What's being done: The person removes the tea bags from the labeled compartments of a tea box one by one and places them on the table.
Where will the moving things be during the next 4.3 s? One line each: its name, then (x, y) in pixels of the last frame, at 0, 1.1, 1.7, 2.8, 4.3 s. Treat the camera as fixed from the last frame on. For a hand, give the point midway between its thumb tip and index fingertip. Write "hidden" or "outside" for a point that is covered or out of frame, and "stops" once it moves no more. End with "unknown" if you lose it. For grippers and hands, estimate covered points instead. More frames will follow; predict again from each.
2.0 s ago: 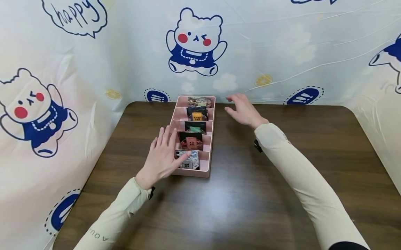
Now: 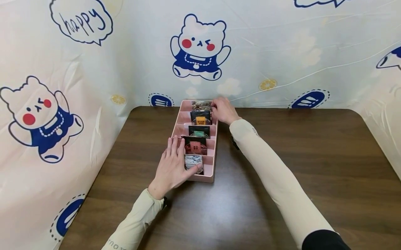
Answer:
dark tea bag with pale yellow label: (203, 107) (205, 107) (208, 105) (233, 105) (234, 125)
right hand: (206, 107) (208, 105) (210, 99) (236, 96) (236, 118)

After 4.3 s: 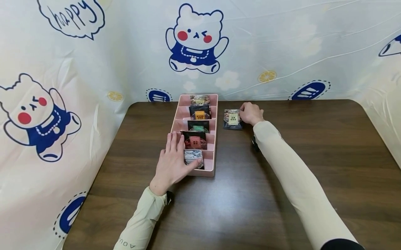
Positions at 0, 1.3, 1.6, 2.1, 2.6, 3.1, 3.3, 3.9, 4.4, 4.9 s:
right hand: (235, 113) (231, 105) (220, 99) (204, 98) (202, 97) (202, 100) (202, 100) (205, 99) (208, 99) (207, 93)

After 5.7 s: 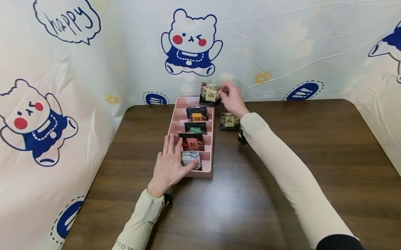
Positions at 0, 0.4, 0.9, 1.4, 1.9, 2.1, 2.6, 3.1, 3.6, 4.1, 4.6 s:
dark tea bag with pale yellow label: (211, 94) (221, 96) (238, 104) (249, 110) (256, 114) (257, 116) (259, 119) (259, 121) stops
right hand: (213, 90) (223, 91) (241, 97) (251, 102) (259, 107) (260, 108) (261, 111) (262, 114) (262, 114) (263, 116) (257, 111)

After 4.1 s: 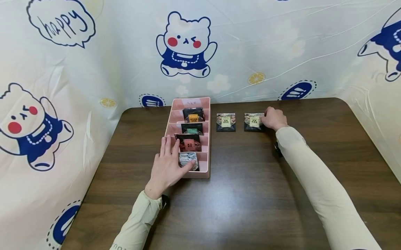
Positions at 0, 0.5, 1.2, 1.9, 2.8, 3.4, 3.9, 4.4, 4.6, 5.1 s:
right hand: (259, 116) (252, 111) (207, 108) (195, 112) (195, 114) (194, 116) (194, 117) (195, 116) (196, 113) (199, 105)

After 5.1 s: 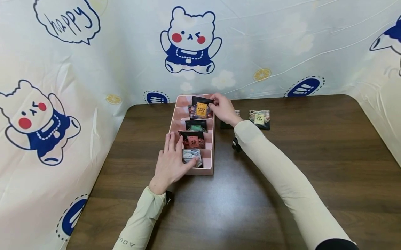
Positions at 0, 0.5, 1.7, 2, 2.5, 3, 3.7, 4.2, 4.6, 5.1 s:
dark tea bag with orange label: (201, 108) (208, 102) (253, 112) (264, 112) (280, 116) (290, 119) stops
right hand: (203, 102) (212, 95) (254, 100) (266, 101) (281, 105) (291, 108) (292, 110) (292, 109) (275, 105) (238, 103)

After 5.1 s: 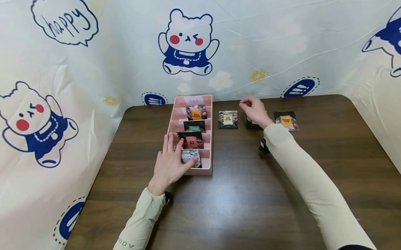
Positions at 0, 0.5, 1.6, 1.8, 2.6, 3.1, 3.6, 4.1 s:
dark tea bag with orange label: (196, 113) (196, 113) (196, 113) (195, 114) (195, 115) (195, 114) (198, 108) (204, 104)
right hand: (235, 103) (207, 106) (198, 109) (196, 112) (195, 113) (197, 110) (200, 104) (209, 100)

